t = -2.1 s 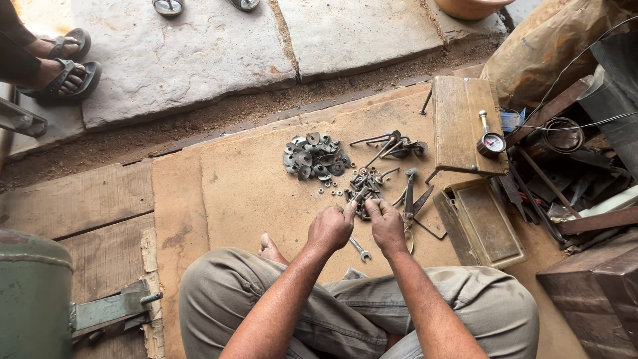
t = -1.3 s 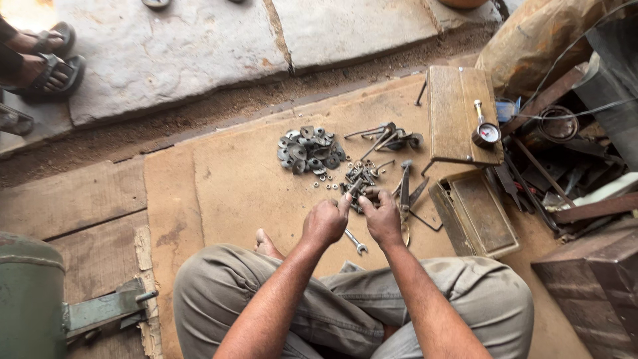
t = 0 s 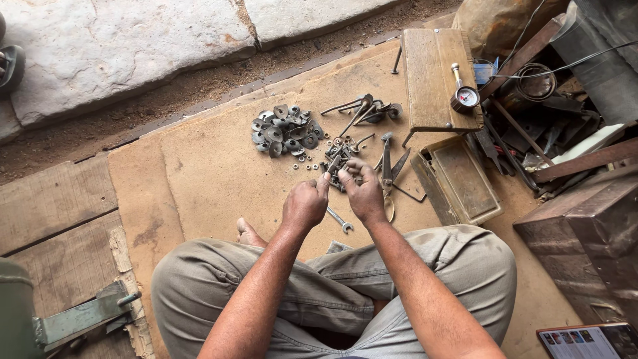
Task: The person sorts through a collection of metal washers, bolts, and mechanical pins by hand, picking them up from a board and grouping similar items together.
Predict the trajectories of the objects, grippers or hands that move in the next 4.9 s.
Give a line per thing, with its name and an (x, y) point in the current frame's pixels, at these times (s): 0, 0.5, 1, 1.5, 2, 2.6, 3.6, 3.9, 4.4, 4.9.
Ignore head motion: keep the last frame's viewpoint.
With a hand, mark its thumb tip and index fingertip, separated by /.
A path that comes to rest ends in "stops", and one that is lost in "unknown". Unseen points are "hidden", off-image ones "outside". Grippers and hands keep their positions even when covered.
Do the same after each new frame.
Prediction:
metal pliers: (328, 173) (329, 174) (328, 174) (329, 175) (329, 175) (329, 175) (317, 177) (306, 184) (293, 178) hidden
short steel bolt: hidden hidden hidden hidden hidden hidden hidden hidden (331, 190) (306, 187)
left hand: (326, 175)/(318, 196) (326, 177)/(316, 199) (326, 177)/(317, 200) (327, 178)/(318, 201) (327, 178)/(318, 200) (327, 179)/(319, 201) (322, 183)/(317, 191) (308, 194)/(306, 200) (300, 183)/(295, 177) (310, 167)/(304, 166)
right hand: (342, 175)/(348, 167) (345, 180)/(348, 168) (343, 177)/(343, 169) (340, 178)/(344, 171) (342, 178)/(346, 171) (345, 174)/(344, 180) (347, 176)/(344, 181) (345, 178)/(342, 181) (332, 186)/(332, 190) (321, 173)/(322, 182)

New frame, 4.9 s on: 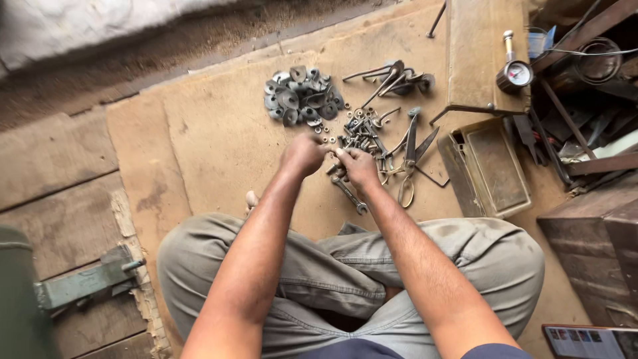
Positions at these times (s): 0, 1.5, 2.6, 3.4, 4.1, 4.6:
small open-ended wrench: (349, 193) (338, 164) (346, 168) hidden hidden hidden
short steel bolt: hidden hidden hidden (335, 158) (333, 164) (318, 190)
left hand: (328, 148)/(321, 146) (312, 169)/(323, 158) (329, 163)/(322, 168) (342, 156)/(330, 174) (326, 157)/(326, 172) (301, 164)/(302, 167)
right hand: (338, 154)/(338, 163) (345, 171)/(346, 166) (350, 178)/(353, 177) (336, 167)/(337, 160) (342, 170)/(344, 167) (343, 176)/(344, 172)

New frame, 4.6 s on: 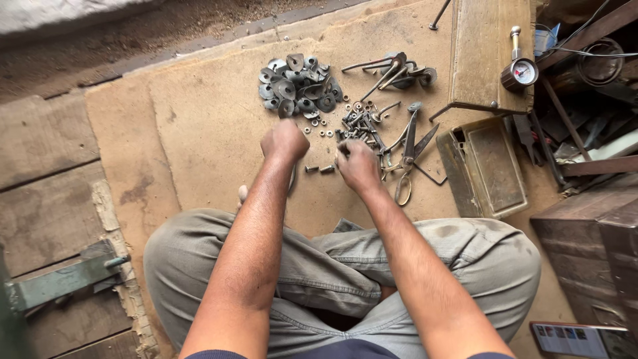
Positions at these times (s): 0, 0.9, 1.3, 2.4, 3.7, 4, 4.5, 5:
left hand: (294, 139)/(294, 142) (297, 139)/(295, 140) (298, 141)/(295, 141) (299, 137)/(296, 137) (298, 138)/(297, 137) (293, 137)/(290, 139) (303, 153)/(318, 133) (303, 150)/(317, 130)
right hand: (338, 154)/(340, 149) (328, 139)/(331, 133) (336, 140)/(336, 137) (317, 118)/(317, 118) (340, 158)/(338, 151) (374, 135)/(372, 130) (366, 152)/(367, 145) (370, 152)/(372, 146)

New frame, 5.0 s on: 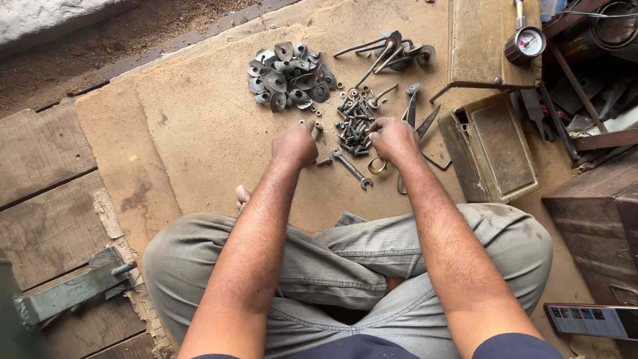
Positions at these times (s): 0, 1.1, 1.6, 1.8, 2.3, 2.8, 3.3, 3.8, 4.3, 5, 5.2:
left hand: (299, 142)/(313, 120) (279, 131)/(280, 129) (276, 128)/(279, 123) (294, 125)/(292, 112) (293, 122)/(299, 121) (329, 108)/(325, 96) (318, 104)/(307, 95) (319, 102)/(303, 96) (311, 124)/(304, 118) (330, 154)/(330, 130) (325, 156)/(347, 124)
right hand: (370, 139)/(371, 133) (357, 115)/(365, 124) (587, 335)/(546, 303) outside/(572, 328) (512, 286)/(493, 270) (351, 102)/(350, 104) (366, 121)/(367, 122) (373, 114)/(369, 109) (424, 104)/(423, 99) (377, 143)/(368, 120) (374, 151)/(352, 131)

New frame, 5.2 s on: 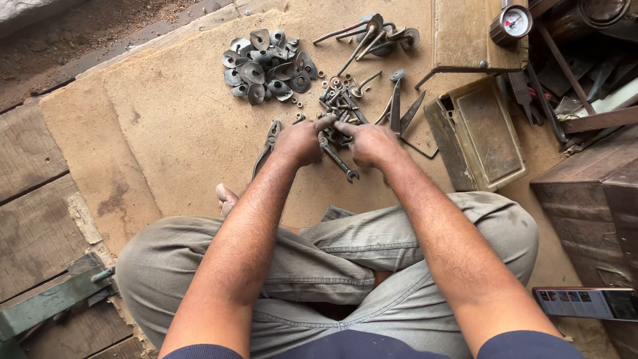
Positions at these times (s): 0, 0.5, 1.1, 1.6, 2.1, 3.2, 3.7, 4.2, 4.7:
brass-handled scissors: (395, 140) (395, 140) (398, 146) (424, 148) (406, 158) stops
long bent bolt with washer: (388, 104) (388, 104) (388, 104) (388, 104) (388, 104) (360, 86) (373, 126) (384, 198) (341, 158)
left hand: (310, 152)/(332, 119) (303, 136)/(308, 119) (317, 135)/(308, 116) (319, 135)/(309, 114) (319, 133)/(308, 113) (325, 94)/(331, 103) (343, 112)/(347, 120) (371, 176)/(365, 186) (320, 144)/(318, 149)
right hand: (361, 146)/(338, 126) (397, 122)/(395, 114) (384, 130)/(410, 127) (422, 137)/(427, 134) (395, 123)/(392, 112) (390, 66)/(383, 70) (412, 118)/(411, 114) (384, 209)/(380, 204) (366, 158)/(340, 154)

